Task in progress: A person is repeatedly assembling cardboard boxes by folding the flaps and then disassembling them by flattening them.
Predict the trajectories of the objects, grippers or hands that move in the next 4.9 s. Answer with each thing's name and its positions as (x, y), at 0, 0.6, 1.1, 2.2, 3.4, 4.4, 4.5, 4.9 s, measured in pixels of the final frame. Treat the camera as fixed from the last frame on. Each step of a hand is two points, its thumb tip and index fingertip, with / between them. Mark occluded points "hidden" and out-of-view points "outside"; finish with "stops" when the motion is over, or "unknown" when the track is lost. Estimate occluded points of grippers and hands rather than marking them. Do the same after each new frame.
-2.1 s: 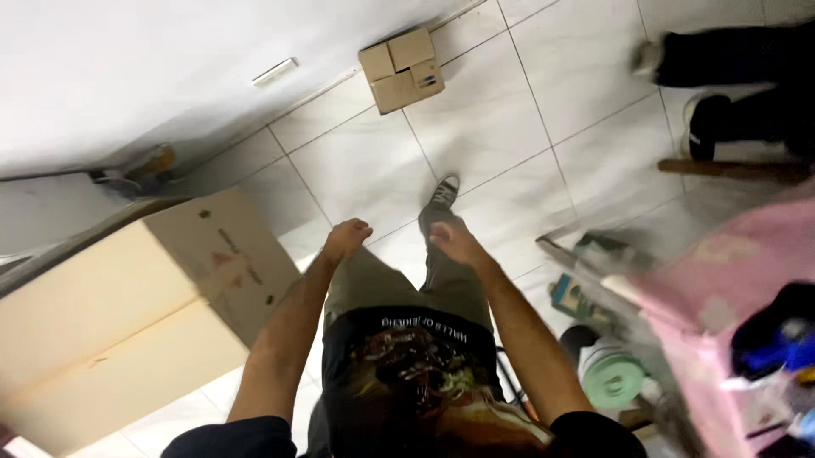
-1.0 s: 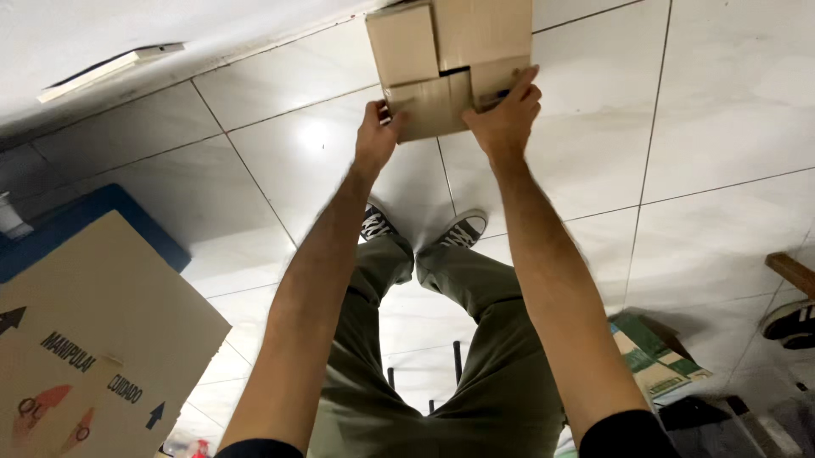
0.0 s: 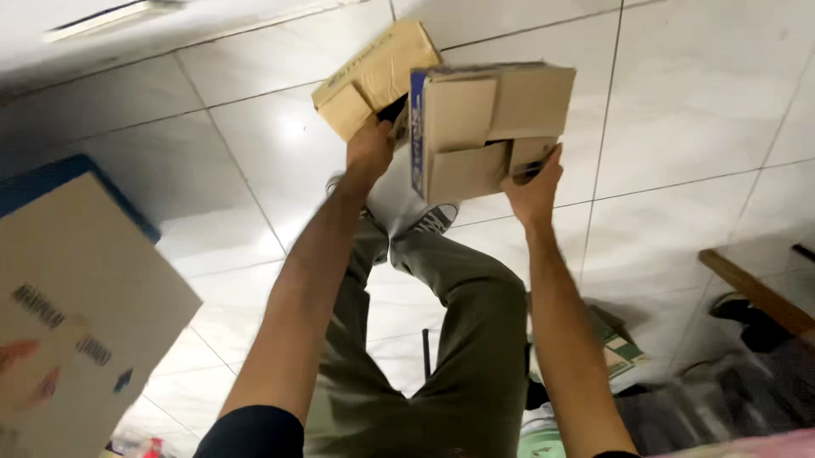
small brown box with blue 'triple' label: (490, 130) outside outside outside outside stops
small yellowish 'meta' cardboard box: (373, 83) (251, 391) outside outside outside outside outside outside
left hand: (393, 140)/(392, 132) (335, 390)/(347, 361) outside outside outside outside outside outside
right hand: (500, 177)/(559, 142) (456, 434)/(513, 325) outside outside outside outside outside outside

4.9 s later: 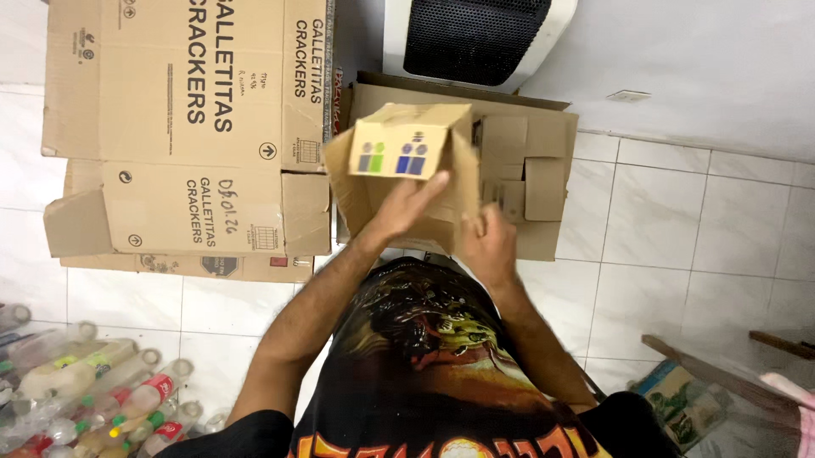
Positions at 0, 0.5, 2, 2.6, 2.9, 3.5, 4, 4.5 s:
small brown box with blue 'triple' label: (522, 165) (522, 165) (515, 171) (515, 168) (497, 174) (488, 169) (482, 193) (511, 177)
small yellowish 'meta' cardboard box: (405, 172) (417, 163) (222, 118) (202, 119) stops
left hand: (450, 174)/(436, 147) (418, 173)/(429, 175) (181, 154)/(154, 135) (335, 182)/(331, 161) (432, 226)/(427, 195) (464, 195)/(412, 147) (427, 196)/(405, 174) (526, 182)/(509, 167)
right hand: (467, 217)/(474, 221) (483, 203)/(502, 164) (512, 189)/(523, 175) (522, 187)/(558, 172) (517, 191)/(547, 173) (523, 207)/(531, 197) (531, 209)/(525, 198) (520, 239)/(538, 251)

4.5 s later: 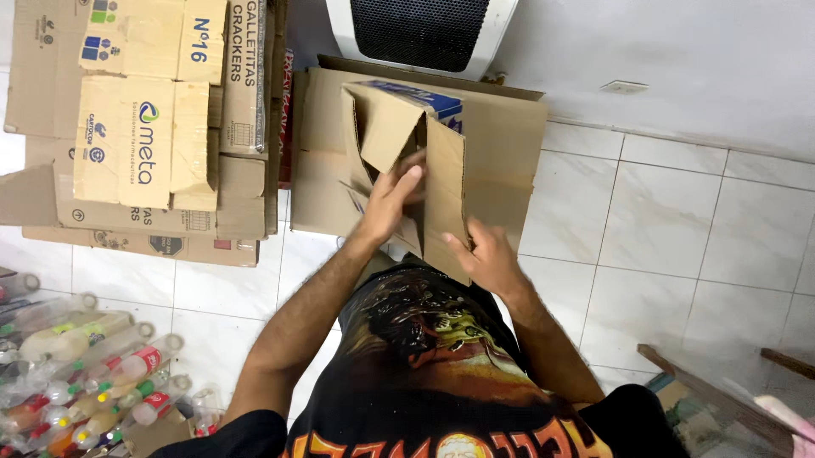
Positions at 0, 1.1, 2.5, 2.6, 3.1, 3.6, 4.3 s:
small brown box with blue 'triple' label: (410, 165) (388, 152) (426, 134) (395, 135) (173, 113) (181, 122) (120, 124)
long 'Galletitas Crackers' cardboard box: (244, 102) (244, 102) (244, 102) (244, 102) (244, 102) (85, 60) (224, 71)
left hand: (430, 172)/(430, 157) (375, 196)/(381, 182) (332, 229)/(330, 194) (307, 225)/(299, 193) (115, 189)/(97, 166) (125, 156)/(100, 136) (71, 158)/(67, 146)
right hand: (443, 234)/(463, 247) (486, 142)/(481, 141) (421, 105)/(391, 90) (397, 106)/(365, 94) (259, 153)/(267, 137) (239, 186)/(256, 167) (249, 158)/(280, 150)

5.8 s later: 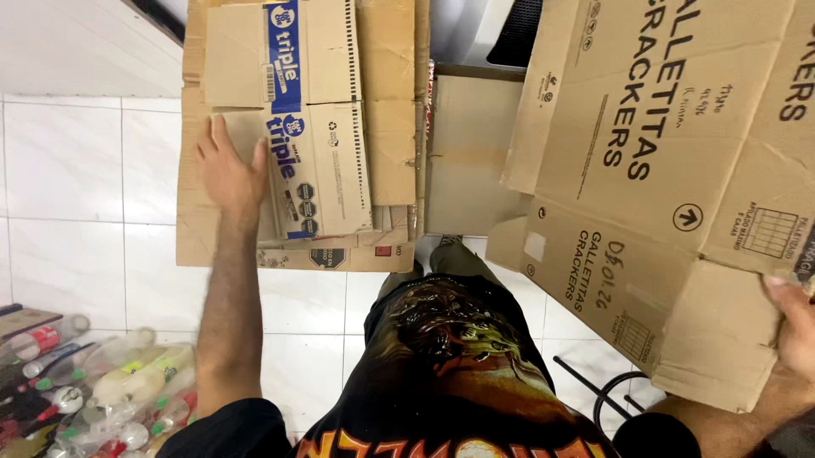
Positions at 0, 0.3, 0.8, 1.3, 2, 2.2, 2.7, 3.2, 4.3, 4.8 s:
long 'Galletitas Crackers' cardboard box: (675, 178) (691, 205) (756, 216) (762, 199) (705, 165) (684, 158) (686, 159) (692, 152) (672, 152) (683, 148)
left hand: (267, 137)/(220, 116) (399, 153)/(388, 122) (638, 186)/(717, 131) (651, 156)/(662, 166) (580, 149)/(599, 144) (575, 149)/(596, 142) (625, 156)/(623, 159) (669, 242)/(650, 188) (638, 198)/(653, 150) (626, 188)/(649, 144)
right hand: (769, 278)/(775, 248) (785, 314)/(801, 289) (782, 266)/(788, 277) (789, 234)/outside (765, 172)/(772, 177) (806, 133)/outside outside outside (698, 7)/outside (762, 86)/(763, 57)

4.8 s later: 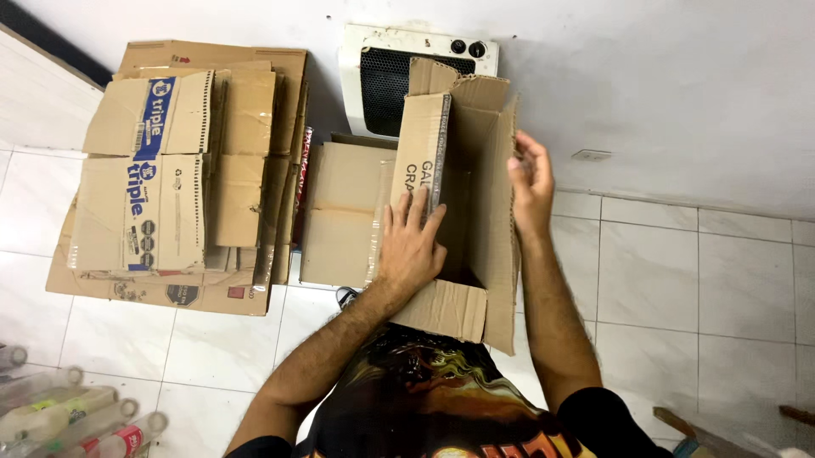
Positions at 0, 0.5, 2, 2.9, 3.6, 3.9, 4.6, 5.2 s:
long 'Galletitas Crackers' cardboard box: (452, 210) (443, 210) (447, 219) (387, 174) (429, 186) (456, 226) (457, 209) (469, 212)
left hand: (433, 247)/(444, 207) (433, 248)/(442, 211) (431, 278)/(392, 221) (393, 253)/(397, 230) (360, 219)/(365, 202) (426, 245)/(407, 184) (421, 266)/(405, 208) (451, 325)/(454, 259)
right hand: (511, 158)/(518, 135) (463, 115)/(483, 75) (489, 174)/(501, 174) (503, 207)/(490, 176) (498, 201)/(484, 186) (468, 233)/(506, 191) (469, 126)/(493, 88) (509, 132)/(503, 100)

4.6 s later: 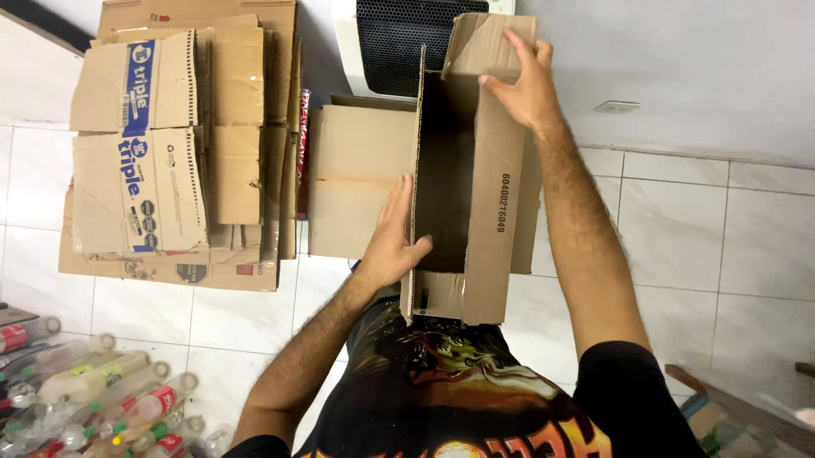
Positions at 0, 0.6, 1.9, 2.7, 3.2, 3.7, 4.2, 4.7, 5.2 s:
long 'Galletitas Crackers' cardboard box: (465, 178) (478, 181) (469, 192) (473, 195) (464, 180) (460, 190) (460, 197) stops
left hand: (427, 241)/(409, 179) (460, 301)/(462, 233) (459, 363)/(465, 311) (447, 344)/(455, 320) (450, 274)/(443, 263) (456, 248)/(451, 200) (446, 240)/(453, 235) (430, 236)/(437, 239) (436, 259)/(437, 227)
right hand: (479, 83)/(506, 34) (524, 88)/(518, 49) (512, 78)/(520, 50) (496, 86)/(453, 55) (494, 54)/(483, 33) (493, 73)/(563, 27) (504, 98)/(510, 100) (516, 101)/(523, 106) (514, 177)/(539, 124)

